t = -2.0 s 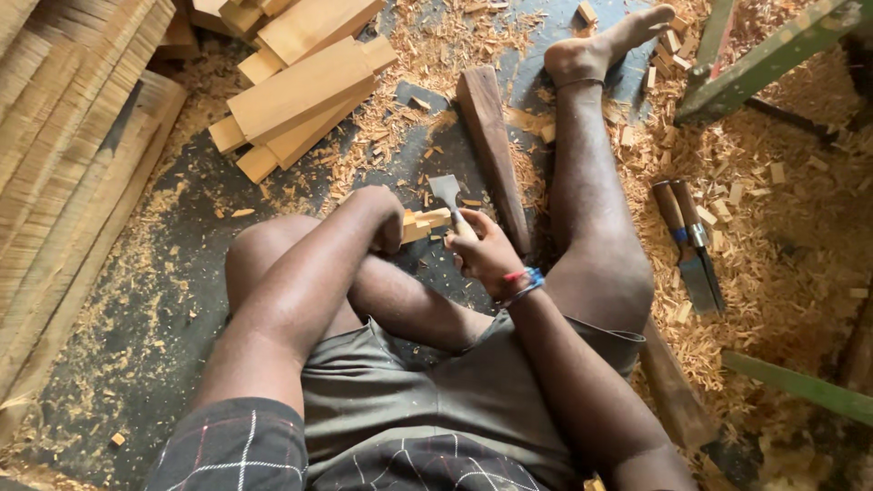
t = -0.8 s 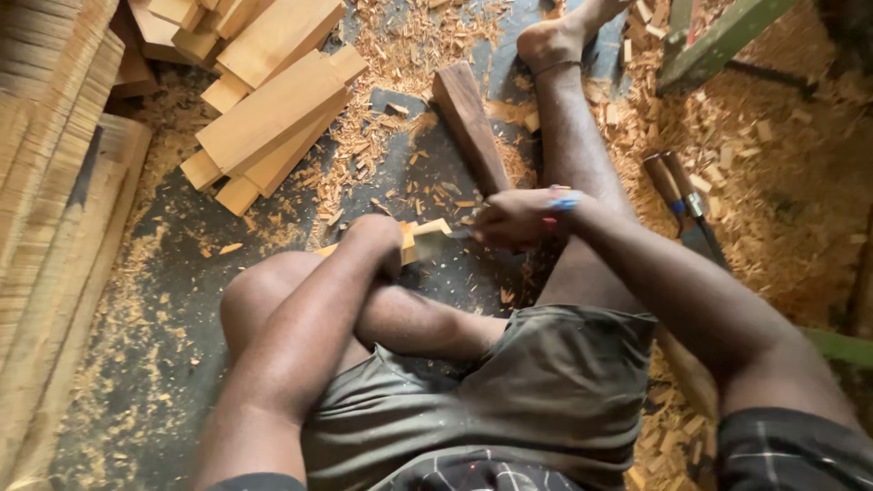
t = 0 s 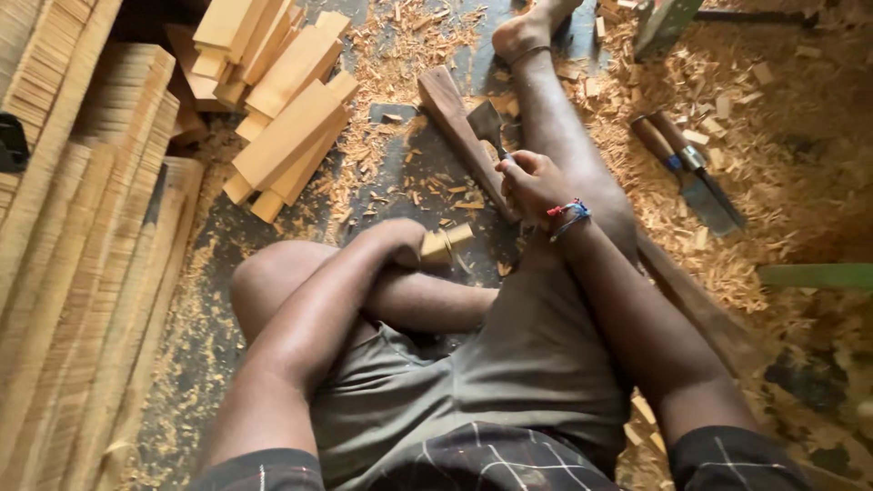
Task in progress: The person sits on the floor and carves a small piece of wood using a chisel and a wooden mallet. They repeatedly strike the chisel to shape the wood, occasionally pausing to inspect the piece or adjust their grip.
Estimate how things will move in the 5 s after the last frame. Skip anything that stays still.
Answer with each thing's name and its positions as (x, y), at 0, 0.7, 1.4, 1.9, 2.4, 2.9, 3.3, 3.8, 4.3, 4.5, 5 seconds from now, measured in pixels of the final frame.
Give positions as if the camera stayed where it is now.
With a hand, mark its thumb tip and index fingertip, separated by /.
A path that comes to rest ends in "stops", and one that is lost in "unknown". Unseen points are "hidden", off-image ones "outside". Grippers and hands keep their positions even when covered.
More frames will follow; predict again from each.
wide chisel with wooden handle: (503, 154) (514, 156) (495, 164) (482, 172) (386, 132) (412, 144) (456, 144) (429, 159) (423, 157) (434, 157) (438, 158)
tapered wooden mallet: (465, 139) (465, 139) (465, 139) (465, 139) (467, 125) (486, 130) (617, 136) (505, 125) (502, 111) (549, 101) (508, 100)
small light wood piece with tenon: (431, 247) (396, 223) (411, 248) (394, 234) stops
left hand: (411, 262)/(405, 246) (409, 248)/(374, 200) (418, 247)/(393, 235) (435, 199)/(430, 140) (412, 134)/(396, 129) (438, 151)/(425, 147) (476, 154)/(469, 140) (449, 159)/(442, 154) (444, 156)/(433, 149) (451, 156)/(444, 149) (454, 163)/(443, 157)
right hand: (505, 162)/(498, 172) (508, 165)/(507, 173) (493, 178)/(499, 174) (482, 195)/(487, 180) (475, 163)/(493, 146) (483, 150)/(486, 156) (524, 131)/(544, 120) (523, 160)/(542, 142) (527, 146)/(539, 129) (511, 115)/(530, 93) (509, 143)/(532, 118)

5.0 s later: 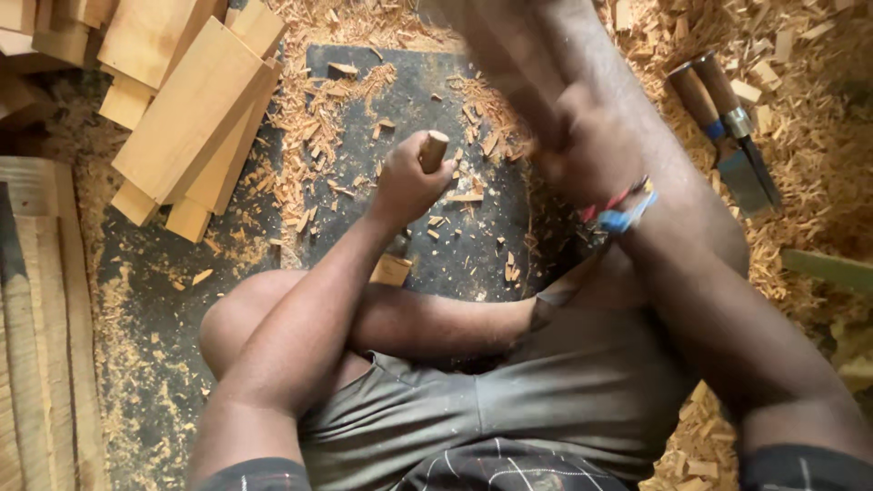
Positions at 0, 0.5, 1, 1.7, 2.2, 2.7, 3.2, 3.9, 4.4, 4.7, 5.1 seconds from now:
wide chisel with wooden handle: (428, 160) (432, 162) (427, 164) (407, 181) (403, 167) (387, 184) (385, 180) (308, 257) (340, 231) (359, 175) (402, 189)
tapered wooden mallet: (511, 68) (451, 118) (441, 112) (547, 115) (504, 124) (428, 161) (421, 156) (456, 99) (463, 100) (450, 118) (460, 125)
small light wood piece with tenon: (391, 269) (391, 269) (391, 269) (391, 269) (391, 269) (391, 269) (391, 269) (389, 282) (396, 276) (388, 296) (388, 296)
left hand: (451, 165)/(434, 156) (454, 165)/(443, 147) (445, 165)/(433, 153) (428, 178)/(418, 177) (418, 179)/(402, 176) (405, 185)/(395, 172) (405, 187)/(394, 179) (398, 282)/(376, 253) (425, 221)/(406, 199) (389, 164)/(364, 162) (436, 175)/(420, 182)
right hand: (523, 146)/(554, 109) (529, 171)/(552, 143) (517, 171)/(537, 141) (513, 170)/(540, 145) (516, 178)/(544, 156) (509, 205)/(521, 189) (494, 225)/(511, 187) (492, 196)/(515, 162) (484, 195)/(505, 169) (476, 201)/(499, 180) (478, 198)/(494, 182)

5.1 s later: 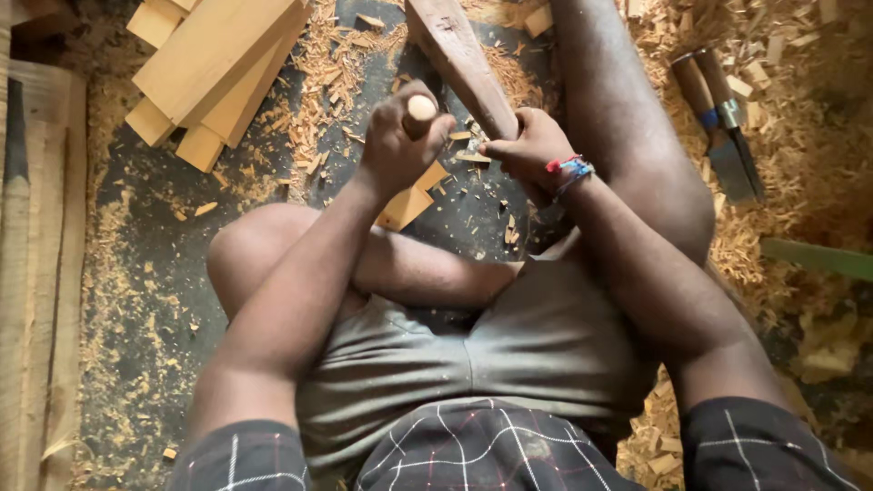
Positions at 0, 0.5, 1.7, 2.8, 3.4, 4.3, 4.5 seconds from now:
tapered wooden mallet: (473, 79) (608, 75) (506, 174) (496, 171) stops
left hand: (449, 114)/(433, 119) (443, 125)/(423, 128) (453, 128)/(435, 126) (447, 126)/(438, 114) stops
right hand: (482, 151)/(498, 140) (507, 238)/(519, 220) (487, 238)/(499, 230) (477, 234)/(487, 223) stops

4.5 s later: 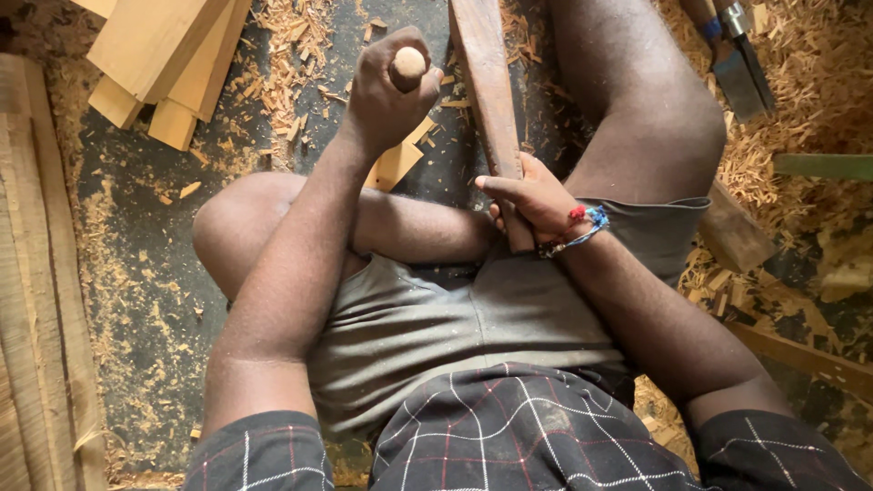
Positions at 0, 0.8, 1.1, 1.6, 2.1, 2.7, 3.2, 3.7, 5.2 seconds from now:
wide chisel with wooden handle: (405, 74) (394, 64) (398, 67) (398, 74) (399, 70) (395, 67) (401, 70) (385, 71) (396, 74)
tapered wooden mallet: (491, 109) (498, 110) (496, 107) (492, 108) (492, 106) (493, 101) (703, 15) outside (589, 31)
left hand: (431, 69)/(423, 61) (426, 65)/(408, 40) (428, 66)/(416, 54) (428, 72)/(416, 70) (431, 69)/(416, 63) (426, 69)/(413, 53) (430, 71)/(418, 69) (420, 72)/(407, 69) (434, 75)/(414, 77)
right hand: (480, 181)/(491, 168) (483, 185)/(495, 170) (480, 186)/(492, 171) (477, 188)/(488, 178) (478, 186)/(489, 173) (483, 185)/(495, 172) (569, 109)/(602, 71) (596, 77)/(631, 50) (553, 87)/(569, 73)

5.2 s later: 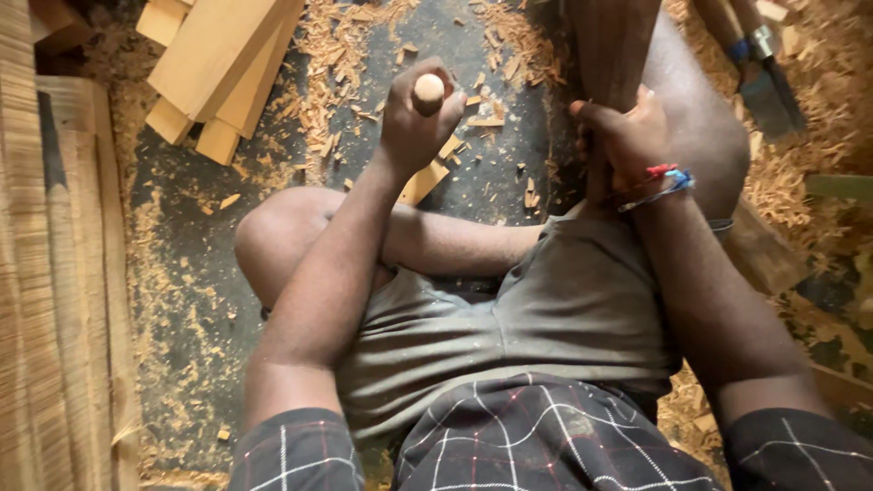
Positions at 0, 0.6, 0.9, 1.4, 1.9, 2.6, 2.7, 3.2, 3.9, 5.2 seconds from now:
wide chisel with wooden handle: (426, 98) (425, 101) (437, 107) (451, 119) (449, 112) (449, 114) (452, 117) (458, 112) (452, 113) (423, 108)
tapered wooden mallet: (611, 55) (608, 55) (605, 58) (605, 60) (607, 67) (604, 70) (604, 69) (603, 70) (602, 72) (605, 50)
left hand: (461, 98)/(443, 101) (461, 96)/(445, 101) (470, 103)/(454, 109) (481, 113)/(468, 118) (479, 110)/(464, 112) (479, 111)/(467, 117) (481, 113)/(470, 117) (489, 111)/(477, 110) (484, 109)/(470, 113) (458, 106)/(448, 103)
right hand: (576, 107)/(591, 94) (571, 111)/(585, 100) (568, 111)/(584, 99) (569, 109)/(581, 98) (570, 109)/(582, 100) (567, 111)/(581, 101) (567, 112)/(579, 99) (567, 112)/(580, 101) (566, 113)/(581, 104) (596, 112)/(630, 82)

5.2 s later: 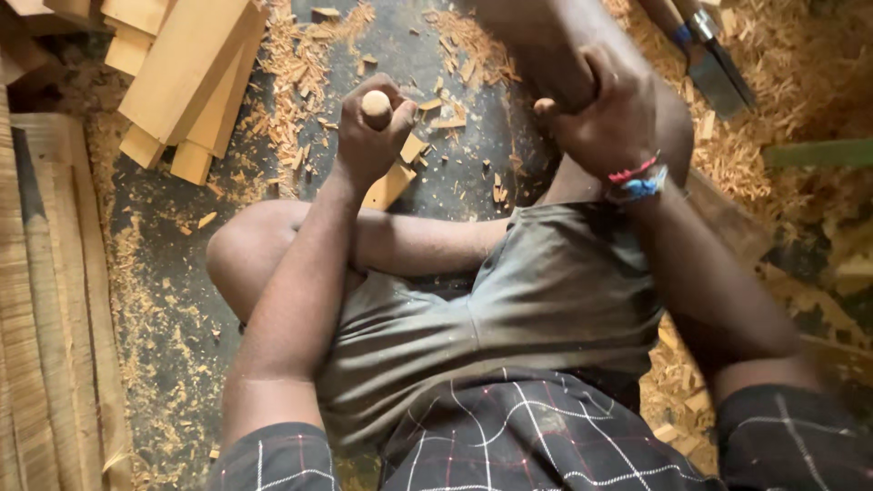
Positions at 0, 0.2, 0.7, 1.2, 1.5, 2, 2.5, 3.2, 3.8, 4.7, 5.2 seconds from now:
wide chisel with wooden handle: (377, 113) (382, 111) (389, 115) (391, 121) (392, 120) (391, 121) (397, 118) (399, 122) (399, 128) stops
tapered wooden mallet: (543, 41) (581, 58) (573, 71) (564, 75) (559, 77) (561, 78) (598, 64) (557, 60) (433, 107) outside (610, 34)
left hand: (412, 108)/(402, 106) (414, 102)/(401, 109) (424, 109)/(410, 115) (426, 114)/(413, 121) (426, 114)/(413, 118) (427, 115)/(413, 123) (428, 112)/(417, 106) (428, 118)/(417, 116) (424, 113)/(419, 111) (429, 131)/(417, 134) (426, 131)/(414, 134)
right hand: (543, 103)/(571, 71) (532, 123)/(551, 114) (545, 104)/(550, 108) (534, 111)/(544, 108) (529, 114)/(542, 110) (530, 114)/(542, 112) (555, 92)/(573, 73) (554, 124)/(586, 96) (550, 106)/(567, 110) (557, 75)/(584, 70) (536, 100)/(571, 82)

